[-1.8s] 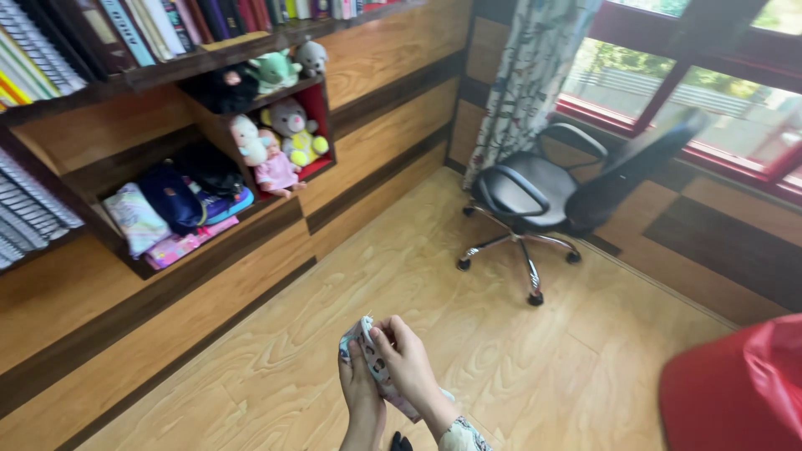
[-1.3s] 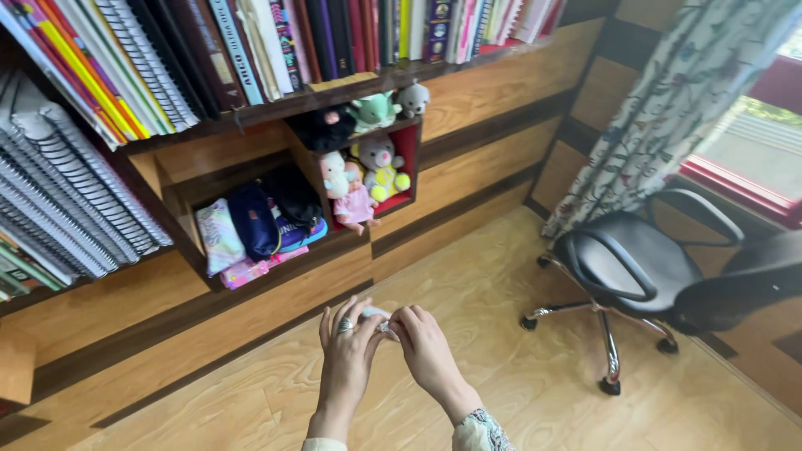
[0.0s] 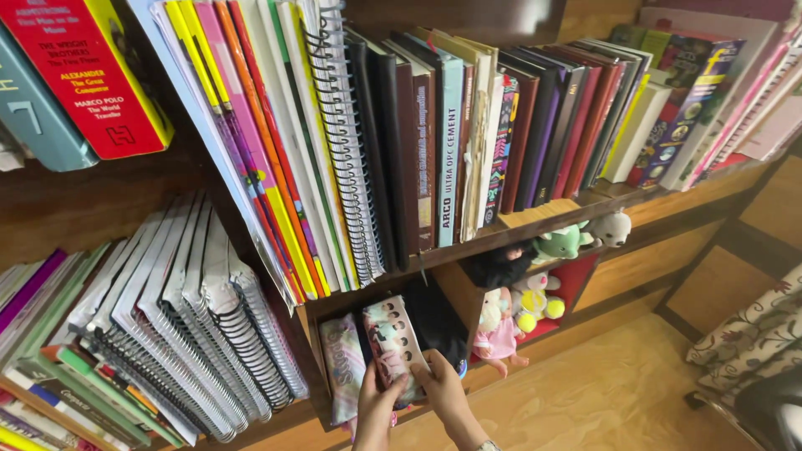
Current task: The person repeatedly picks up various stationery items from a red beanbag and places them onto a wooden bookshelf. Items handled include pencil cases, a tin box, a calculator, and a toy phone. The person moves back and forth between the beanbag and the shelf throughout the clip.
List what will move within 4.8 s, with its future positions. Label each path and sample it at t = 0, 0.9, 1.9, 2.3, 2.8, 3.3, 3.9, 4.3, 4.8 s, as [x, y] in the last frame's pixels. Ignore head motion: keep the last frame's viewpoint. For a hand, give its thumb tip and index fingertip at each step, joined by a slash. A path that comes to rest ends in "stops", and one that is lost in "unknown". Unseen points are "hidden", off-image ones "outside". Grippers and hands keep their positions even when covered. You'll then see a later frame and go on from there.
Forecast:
left hand: [407, 374]/[389, 353] [422, 381]/[407, 333] [431, 375]/[402, 322] [400, 383]/[395, 348] [483, 385]/[502, 368] outside outside unknown
right hand: [414, 366]/[419, 372] [430, 372]/[419, 341] [432, 373]/[422, 340] [469, 340]/[456, 333] [590, 398]/[579, 380] outside unknown

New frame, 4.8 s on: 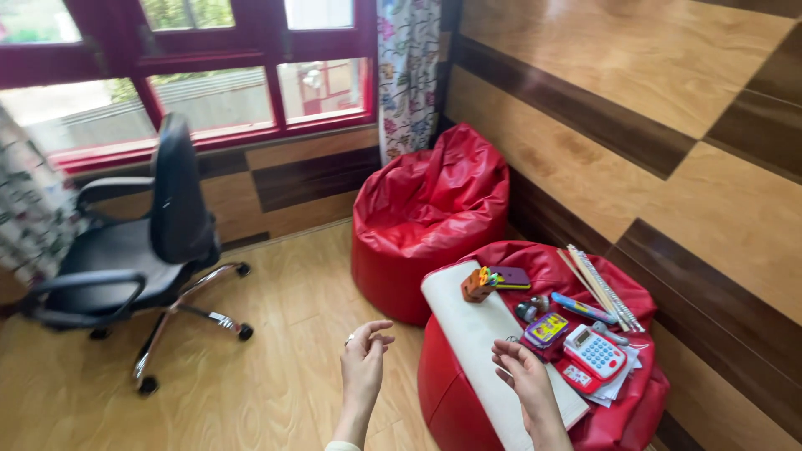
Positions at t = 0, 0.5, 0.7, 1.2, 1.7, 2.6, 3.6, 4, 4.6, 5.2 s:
yellow tin geometry box: [511, 286] [511, 286] [511, 286] [511, 286] [511, 286] [513, 266] [481, 200] [362, 247] outside hidden
left hand: [375, 339]/[391, 326] [433, 233]/[443, 226] [452, 225]/[461, 218] [478, 201]/[486, 198] [474, 195]/[481, 195] [469, 203]/[478, 203] [465, 204]/[451, 208] [362, 266]/[339, 260] outside outside
right hand: [505, 359]/[497, 344] [523, 283]/[517, 274] [543, 270]/[537, 265] [552, 224]/[559, 228] [505, 272]/[511, 281] [514, 261]/[514, 268] [497, 204]/[490, 208] [387, 251]/[375, 248] outside outside

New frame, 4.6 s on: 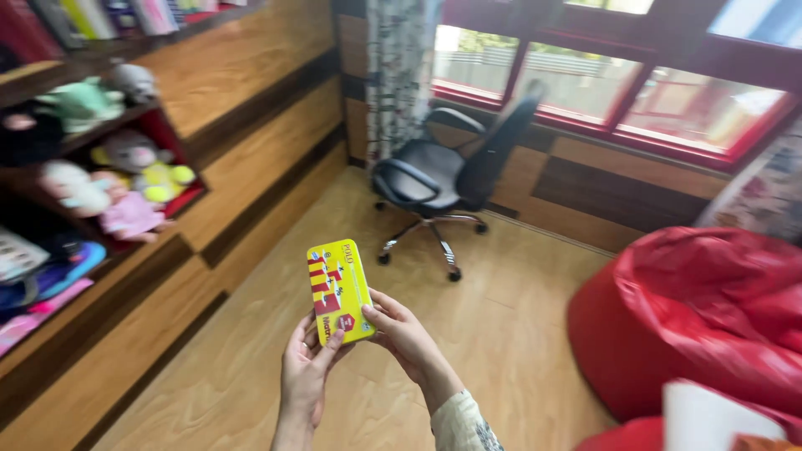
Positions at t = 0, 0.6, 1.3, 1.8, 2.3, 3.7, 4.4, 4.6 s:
yellow tin geometry box: [341, 292] [75, 249] outside outside outside hidden hidden hidden
left hand: [340, 331]/[326, 306] [95, 276]/[75, 271] outside outside outside [288, 252]/[290, 235] [462, 216]/[468, 204] [495, 222]/[494, 205]
right hand: [364, 308]/[353, 290] [130, 264]/[126, 262] outside outside outside [417, 317]/[419, 310] [590, 326]/[595, 317] [628, 349]/[633, 339]

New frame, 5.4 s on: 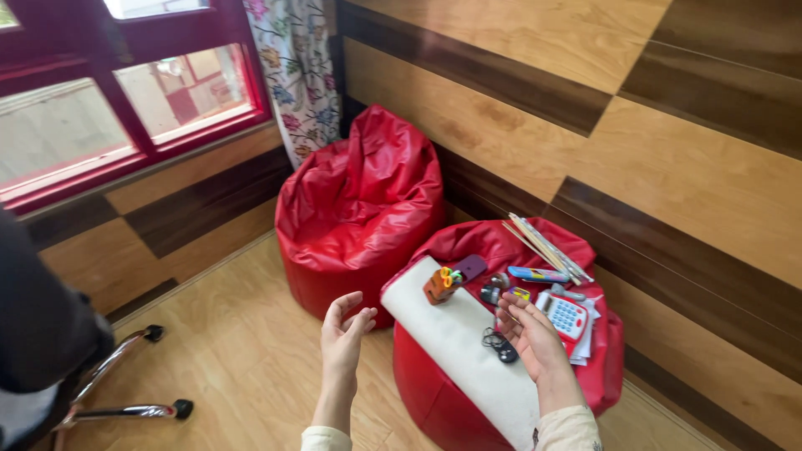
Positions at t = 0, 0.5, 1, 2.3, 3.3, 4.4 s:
blue cartoon pencil tin: [539, 274] [539, 274] [539, 274] [532, 270] [532, 216] outside
left hand: [368, 311]/[361, 296] [435, 215]/[435, 208] [468, 171]/[469, 162] [478, 217]/[481, 211] [510, 210]/[507, 207] outside
right hand: [512, 309]/[505, 297] [550, 246]/[546, 240] [559, 205]/[556, 201] [524, 257]/[541, 270] [554, 204]/[549, 207] outside

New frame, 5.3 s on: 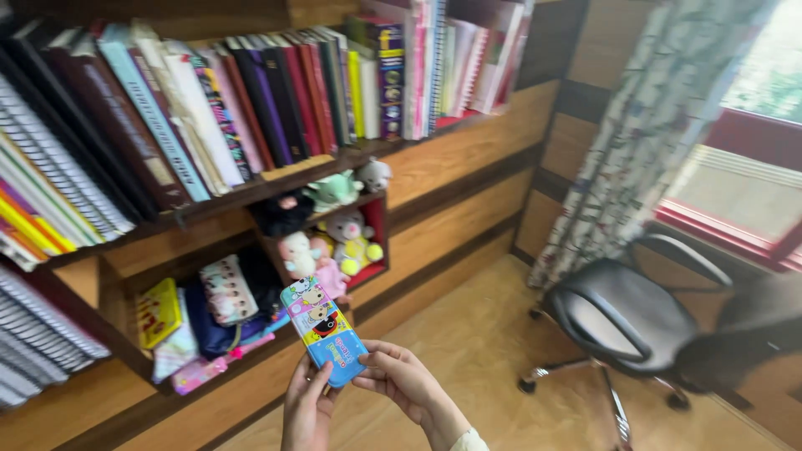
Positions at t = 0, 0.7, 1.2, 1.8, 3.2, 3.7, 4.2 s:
blue cartoon pencil tin: [325, 331] [152, 258] [132, 262] [119, 264] [136, 311] hidden hidden
left hand: [330, 361]/[326, 342] [163, 319]/[174, 320] [154, 305]/[168, 314] [144, 307]/[159, 319] [374, 372]/[386, 351] outside/[604, 450] outside
right hand: [359, 358]/[348, 346] [206, 292]/[202, 290] [193, 295]/[192, 292] [189, 299]/[193, 288] outside outside outside

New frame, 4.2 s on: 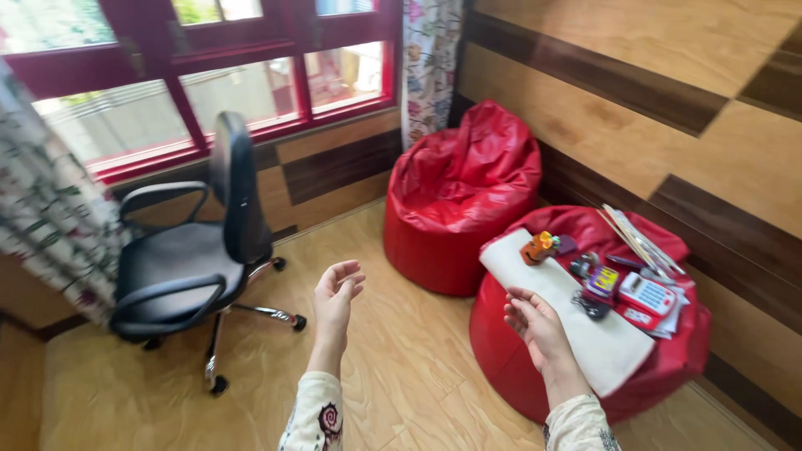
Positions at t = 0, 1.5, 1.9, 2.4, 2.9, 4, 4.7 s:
purple and yellow Zootopia pencil case: [603, 281] [603, 281] [603, 281] [603, 281] [597, 272] [636, 205] [582, 257]
left hand: [352, 282]/[355, 264] [635, 177]/[639, 171] [616, 173]/[623, 171] [587, 193]/[590, 192] [565, 204]/[569, 203] [681, 184]/[661, 186] [637, 246]/[613, 245]
right hand: [515, 301]/[510, 290] [735, 223]/[730, 221] [685, 203]/[678, 204] [619, 246]/[622, 249] [590, 259]/[610, 252] [694, 201]/[682, 182] [668, 240]/[653, 249]

